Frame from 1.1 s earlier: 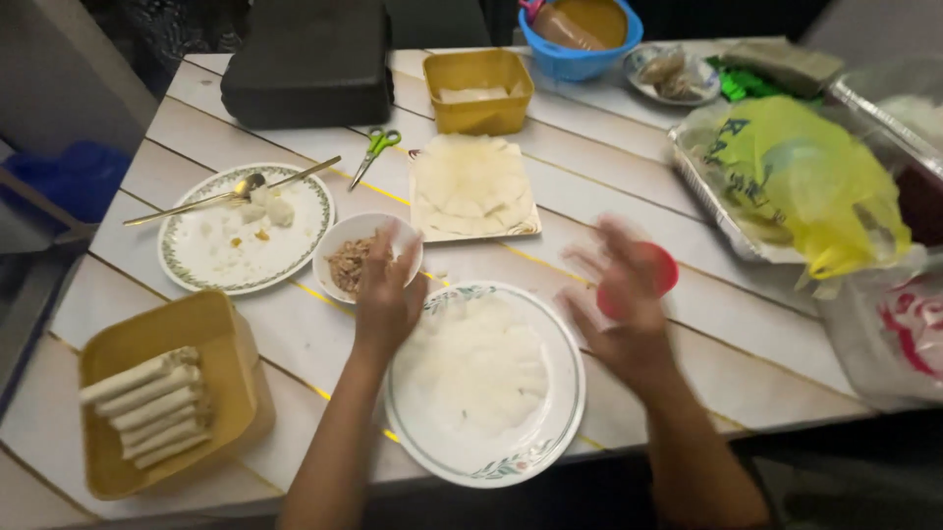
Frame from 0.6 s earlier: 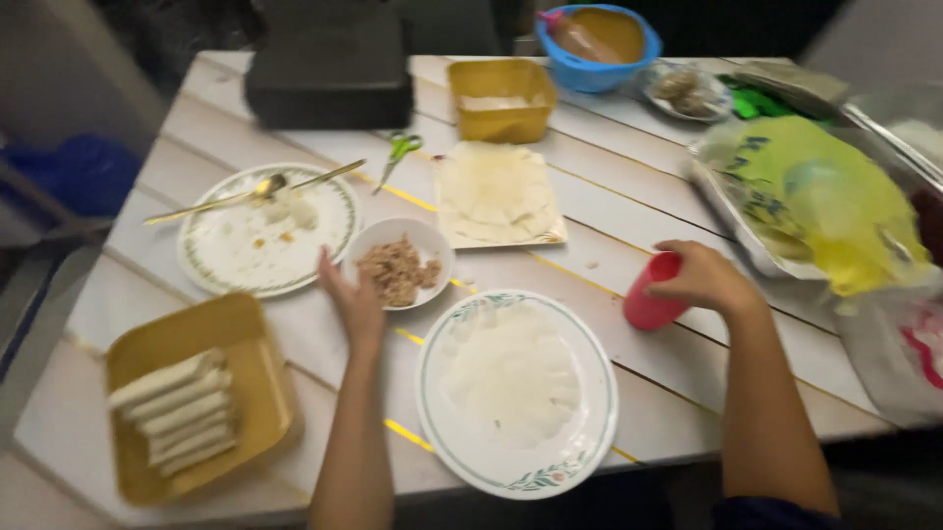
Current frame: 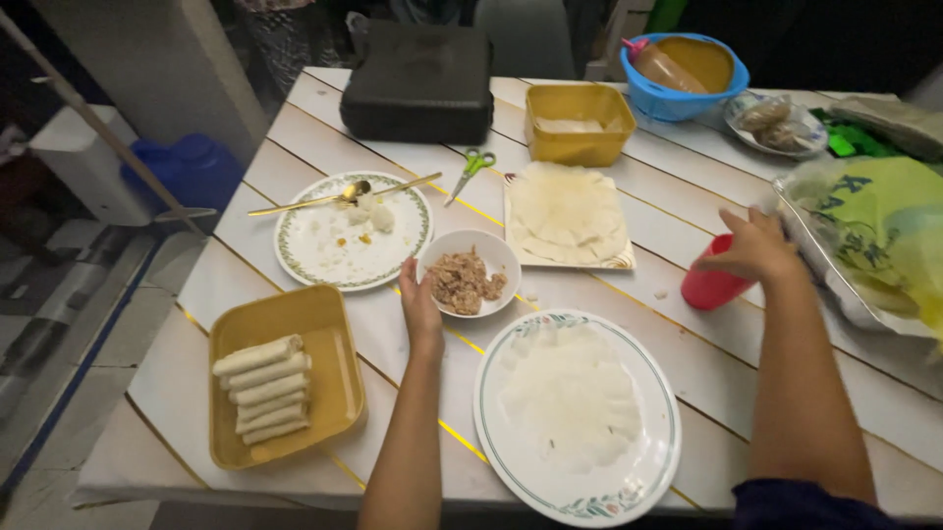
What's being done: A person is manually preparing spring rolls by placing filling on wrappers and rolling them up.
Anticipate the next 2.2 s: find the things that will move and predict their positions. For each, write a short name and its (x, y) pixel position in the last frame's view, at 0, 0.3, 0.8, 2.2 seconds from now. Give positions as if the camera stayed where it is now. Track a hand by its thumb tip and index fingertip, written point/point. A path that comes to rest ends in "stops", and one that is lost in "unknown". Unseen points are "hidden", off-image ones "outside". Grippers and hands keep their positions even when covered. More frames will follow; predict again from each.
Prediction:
right hand: (694, 267)/(722, 210) (498, 279)/(490, 256) (486, 278)/(484, 279) (486, 296)/(486, 291)

